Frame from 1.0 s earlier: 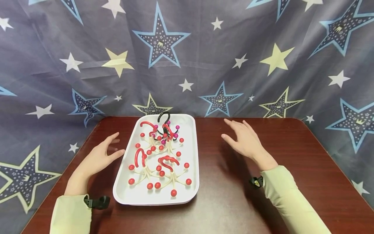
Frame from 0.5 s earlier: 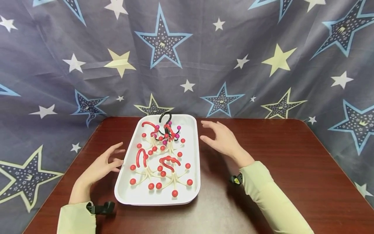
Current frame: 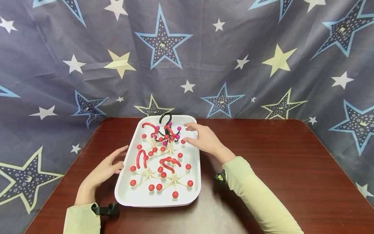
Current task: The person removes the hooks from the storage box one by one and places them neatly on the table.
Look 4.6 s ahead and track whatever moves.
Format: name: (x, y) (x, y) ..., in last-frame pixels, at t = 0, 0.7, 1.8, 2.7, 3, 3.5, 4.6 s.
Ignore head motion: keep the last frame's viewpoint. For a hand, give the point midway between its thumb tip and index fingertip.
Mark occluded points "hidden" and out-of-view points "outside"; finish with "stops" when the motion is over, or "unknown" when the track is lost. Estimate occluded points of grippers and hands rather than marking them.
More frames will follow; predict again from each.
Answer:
black hook hanger with magenta ball tips: (167, 129) (167, 129) (170, 129) (173, 119) (181, 115) (196, 113) (228, 122)
right hand: (181, 132) (171, 123) (165, 119) (172, 103) (179, 99) (196, 97) (227, 107)

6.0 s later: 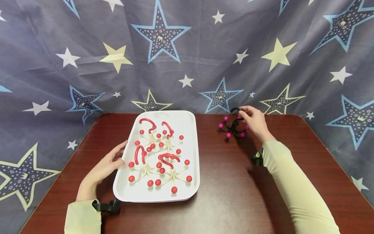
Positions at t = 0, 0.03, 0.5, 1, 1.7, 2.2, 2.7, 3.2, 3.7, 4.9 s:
red and cream hook hanger: (168, 140) (168, 140) (168, 140) (168, 140) (168, 140) (168, 140) (168, 140) (169, 140) (168, 139) (175, 128)
right hand: (235, 110) (235, 110) (238, 104) (221, 100) (193, 112) (175, 123) (165, 130) (164, 130) (165, 129) (174, 114)

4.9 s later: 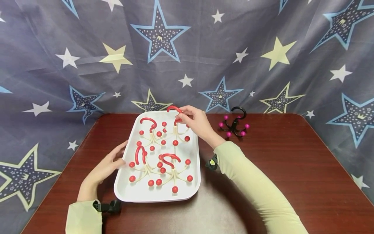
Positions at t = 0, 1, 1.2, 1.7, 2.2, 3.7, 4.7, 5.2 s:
red and cream hook hanger: (175, 127) (198, 123) (202, 124) (215, 128) (230, 133) (270, 135) stops
right hand: (174, 114) (201, 109) (206, 109) (220, 114) (235, 119) (278, 122) (280, 126) (280, 116)

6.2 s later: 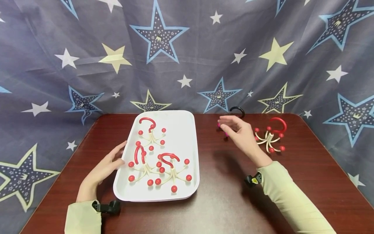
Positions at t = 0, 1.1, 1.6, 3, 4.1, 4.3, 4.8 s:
red and cream hook hanger: (172, 169) (172, 169) (172, 169) (182, 152) (209, 137) (212, 136) (220, 136)
right hand: (217, 122) (168, 152) (163, 154) (177, 132) (208, 114) (211, 116) (219, 116)

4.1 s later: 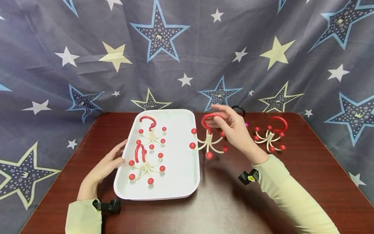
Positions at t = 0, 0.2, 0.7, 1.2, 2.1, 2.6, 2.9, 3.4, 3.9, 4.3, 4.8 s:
red and cream hook hanger: (209, 136) (212, 135) (220, 135) (223, 138) (223, 143) stops
right hand: (208, 113) (211, 114) (219, 115) (222, 119) (222, 127) (222, 126) (212, 120) (173, 132) (148, 144) (146, 142) (132, 146)

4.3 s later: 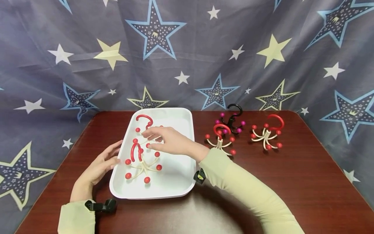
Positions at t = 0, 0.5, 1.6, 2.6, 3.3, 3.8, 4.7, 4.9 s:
red and cream hook hanger: (141, 162) (142, 162) (142, 164) (174, 141) (214, 141) (237, 143) (252, 147) (252, 147)
right hand: (142, 141) (128, 145) (131, 152) (166, 121) (209, 119) (235, 122) (250, 129) (250, 130)

